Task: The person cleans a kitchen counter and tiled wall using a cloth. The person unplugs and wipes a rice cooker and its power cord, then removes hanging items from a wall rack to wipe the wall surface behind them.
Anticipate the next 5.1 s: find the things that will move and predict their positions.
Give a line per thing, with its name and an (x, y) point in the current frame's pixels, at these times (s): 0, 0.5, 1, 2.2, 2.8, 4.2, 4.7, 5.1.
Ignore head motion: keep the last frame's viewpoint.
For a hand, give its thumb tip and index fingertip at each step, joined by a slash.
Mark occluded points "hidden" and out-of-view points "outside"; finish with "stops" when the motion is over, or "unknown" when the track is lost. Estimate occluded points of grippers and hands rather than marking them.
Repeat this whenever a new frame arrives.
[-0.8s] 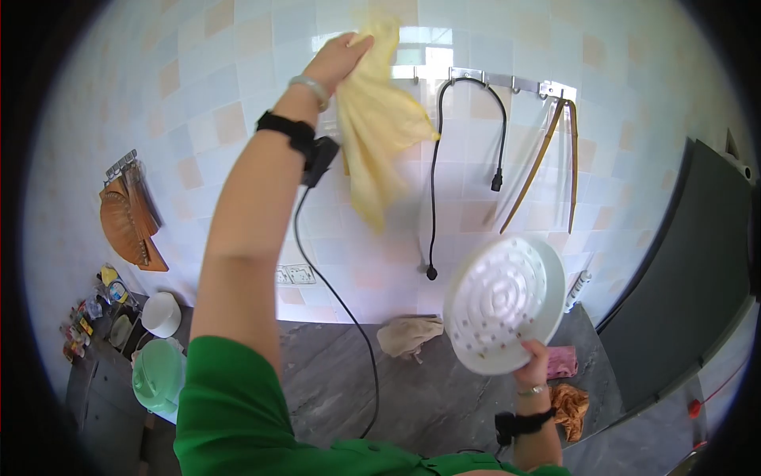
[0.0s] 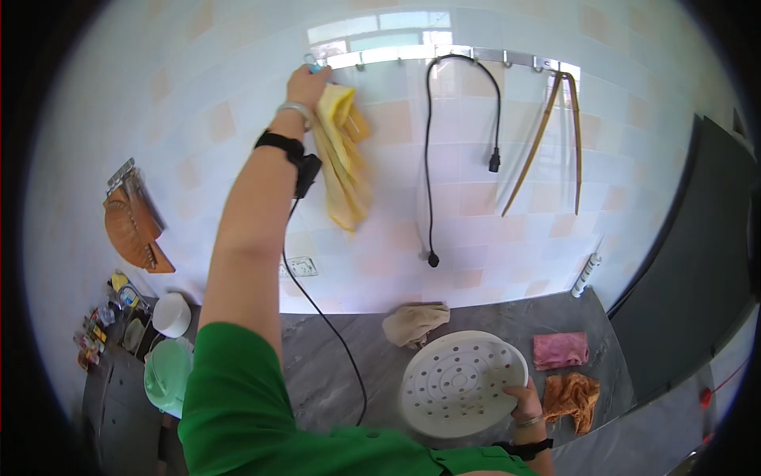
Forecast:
yellow cloth: (342, 155) (366, 266) (415, 289) (458, 377) (472, 414) stops
white perforated steamer basket: (464, 383) (481, 354) (426, 368) (468, 372) (480, 409) (473, 409) stops
blue-handled sponge brush: (319, 74) (408, 201) (524, 243) (479, 360) (490, 398) stops
black power cord: (430, 89) (430, 89) (430, 89) (430, 89) (425, 77) (234, 333) (258, 362) (256, 354)
bamboo tongs: (554, 133) (554, 133) (554, 133) (554, 133) (554, 133) (381, 325) (277, 387) (248, 385)
left hand: (331, 66)/(330, 71) (371, 139)/(398, 139) (401, 156)/(432, 158) (503, 243)/(493, 223) (442, 48)/(438, 53) (248, 363)/(243, 345) (283, 382)/(278, 351) (253, 362)/(259, 352)
right hand: (508, 390)/(503, 368) (527, 361)/(521, 346) (468, 373)/(459, 369) (499, 378)/(496, 371) (508, 405)/(501, 405) (387, 328)/(394, 280) (277, 357)/(263, 354) (258, 362)/(259, 368)

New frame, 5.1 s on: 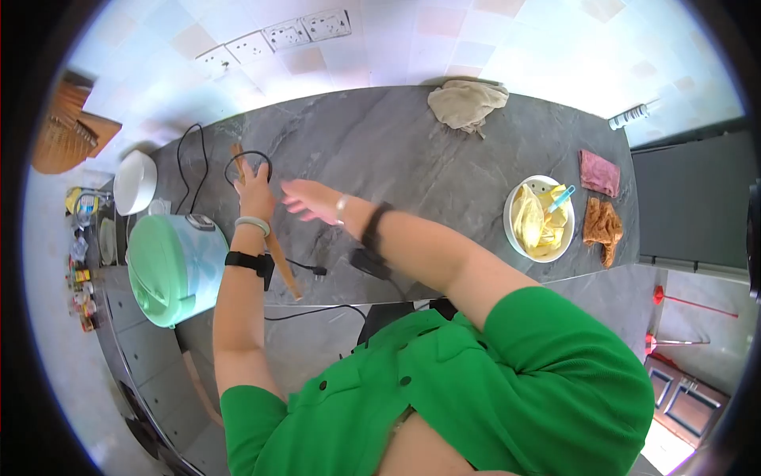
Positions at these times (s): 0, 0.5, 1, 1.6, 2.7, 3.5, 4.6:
yellow cloth: (535, 223) (535, 223) (473, 193) (277, 192) (250, 197) stops
white perforated steamer basket: (539, 219) (539, 219) (475, 187) (275, 193) (251, 195) stops
blue-handled sponge brush: (555, 205) (555, 205) (481, 163) (255, 174) (236, 183) stops
black power cord: (264, 173) (291, 165) (231, 195) (227, 156) (347, 167) (331, 168) (331, 168)
bamboo tongs: (264, 224) (283, 205) (248, 215) (241, 193) (307, 202) (283, 207) (283, 207)
beige cleaning rag: (466, 104) (466, 104) (466, 104) (466, 104) (347, 71) outside (522, 94)
left hand: (263, 187)/(268, 167) (289, 170)/(287, 156) (225, 183)/(226, 167) (223, 163)/(234, 147) (331, 201)/(331, 187) (308, 208)/(303, 192) (305, 209)/(301, 194)
right hand: (281, 185)/(278, 193) (537, 246)/(522, 256) (504, 221)/(501, 218) (304, 202)/(302, 201) (338, 91)/(325, 85) outside (529, 96)/(525, 87)

